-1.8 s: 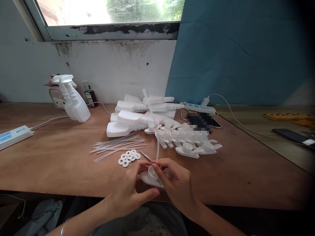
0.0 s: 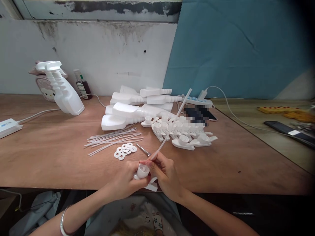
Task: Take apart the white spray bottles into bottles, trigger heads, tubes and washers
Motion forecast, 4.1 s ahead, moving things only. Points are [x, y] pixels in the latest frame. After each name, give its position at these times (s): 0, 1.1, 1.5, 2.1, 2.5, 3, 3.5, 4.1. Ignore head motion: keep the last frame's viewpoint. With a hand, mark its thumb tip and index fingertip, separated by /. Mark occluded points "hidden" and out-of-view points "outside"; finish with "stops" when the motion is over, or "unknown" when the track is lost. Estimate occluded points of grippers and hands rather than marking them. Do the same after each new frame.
white trigger head with dip tube: [144, 176] [145, 182] [145, 182] [145, 182] [144, 183] [143, 178] [155, 153] [196, 134]
left hand: [148, 178]/[145, 180] [146, 188]/[143, 188] [146, 186]/[144, 187] [148, 185]/[146, 187] [149, 186]/[147, 188] [149, 179]/[147, 179] [153, 151]/[155, 150] [123, 116]/[129, 107]
right hand: [147, 160]/[149, 167] [147, 164]/[152, 170] [148, 162]/[152, 170] [146, 166]/[150, 173] [144, 168]/[150, 175] [145, 168]/[146, 169] [158, 158]/[153, 149] [203, 134]/[198, 126]

